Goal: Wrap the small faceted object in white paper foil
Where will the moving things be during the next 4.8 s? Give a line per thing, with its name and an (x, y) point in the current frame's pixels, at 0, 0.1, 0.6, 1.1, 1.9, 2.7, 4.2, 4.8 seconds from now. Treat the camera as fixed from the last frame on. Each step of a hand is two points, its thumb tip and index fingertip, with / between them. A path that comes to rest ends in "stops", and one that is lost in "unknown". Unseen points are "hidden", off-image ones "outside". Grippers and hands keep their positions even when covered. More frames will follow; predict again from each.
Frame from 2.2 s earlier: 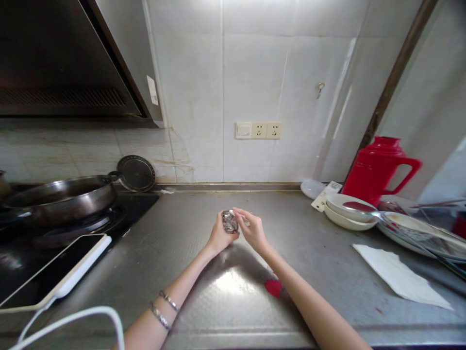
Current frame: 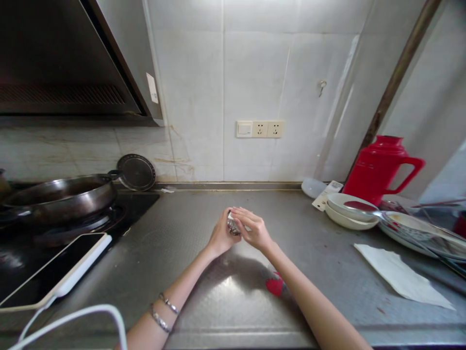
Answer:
small faceted clear glass: (235, 224) (235, 224) (232, 221) (234, 222) (230, 219) stops
right hand: (238, 220)/(229, 215) (239, 215)/(231, 212) (238, 216)/(230, 211) (237, 214)/(231, 211) (237, 216)/(231, 212) (237, 216)/(230, 211) (239, 213)/(234, 210) (234, 216)/(232, 201)

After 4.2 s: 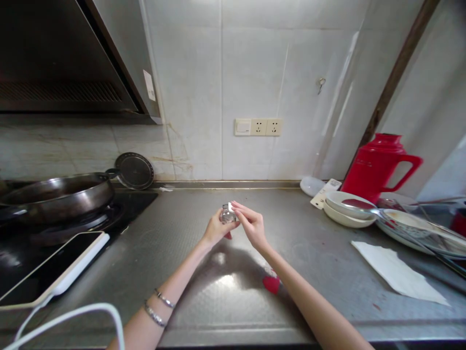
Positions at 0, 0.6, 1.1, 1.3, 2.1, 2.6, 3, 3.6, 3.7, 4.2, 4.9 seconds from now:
small folded white paper: (230, 206) (234, 202) (236, 202) (233, 204) (224, 207) (222, 212) (225, 210) (226, 210) (227, 208) (224, 212) (232, 208)
left hand: (242, 222)/(233, 213) (239, 223)/(231, 208) (241, 235)/(225, 201) (241, 232)/(229, 206) (239, 229)/(227, 208) (242, 230)/(231, 210) (240, 229)/(228, 208) (240, 229)/(228, 208) (239, 231)/(229, 208) (239, 228)/(227, 208) (244, 227)/(232, 214)
right hand: (237, 212)/(231, 208) (232, 214)/(230, 200) (237, 206)/(230, 203) (236, 207)/(229, 206) (230, 220)/(223, 206) (230, 222)/(221, 212) (233, 218)/(225, 211) (233, 218)/(225, 211) (234, 215)/(227, 209) (231, 221)/(222, 215) (237, 209)/(231, 208)

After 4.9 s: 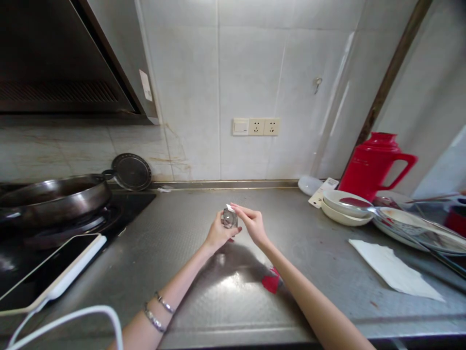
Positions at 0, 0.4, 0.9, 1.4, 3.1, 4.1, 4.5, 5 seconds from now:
small folded white paper: (230, 208) (230, 207) (233, 207) (231, 204) (226, 212) (227, 212) (225, 213) (224, 215)
left hand: (243, 227)/(231, 215) (242, 223)/(230, 216) (242, 228)/(230, 212) (238, 226)/(224, 204) unknown
right hand: (236, 210)/(230, 208) (235, 212)/(230, 208) (237, 207)/(231, 207) (230, 217)/(228, 202) (231, 219)/(224, 214) (233, 215)/(226, 212) (231, 219)/(225, 214) (230, 222)/(223, 218)

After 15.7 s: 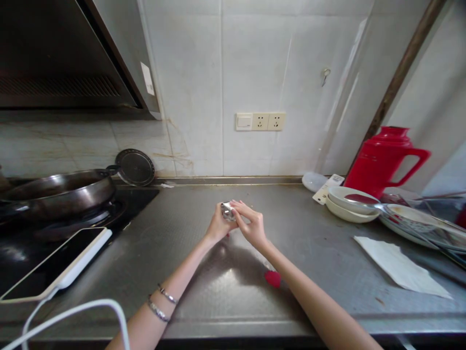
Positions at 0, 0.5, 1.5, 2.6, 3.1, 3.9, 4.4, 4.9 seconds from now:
small folded white paper: (228, 205) (230, 202) (237, 200) (235, 203) (236, 205) (233, 205) (227, 211) (231, 206)
right hand: (235, 212)/(228, 207) (234, 207)/(230, 203) (239, 201)/(234, 206) (238, 206)/(231, 209) (239, 208)/(231, 209) (235, 212)/(227, 207) (233, 218)/(223, 212) (235, 212)/(227, 207)

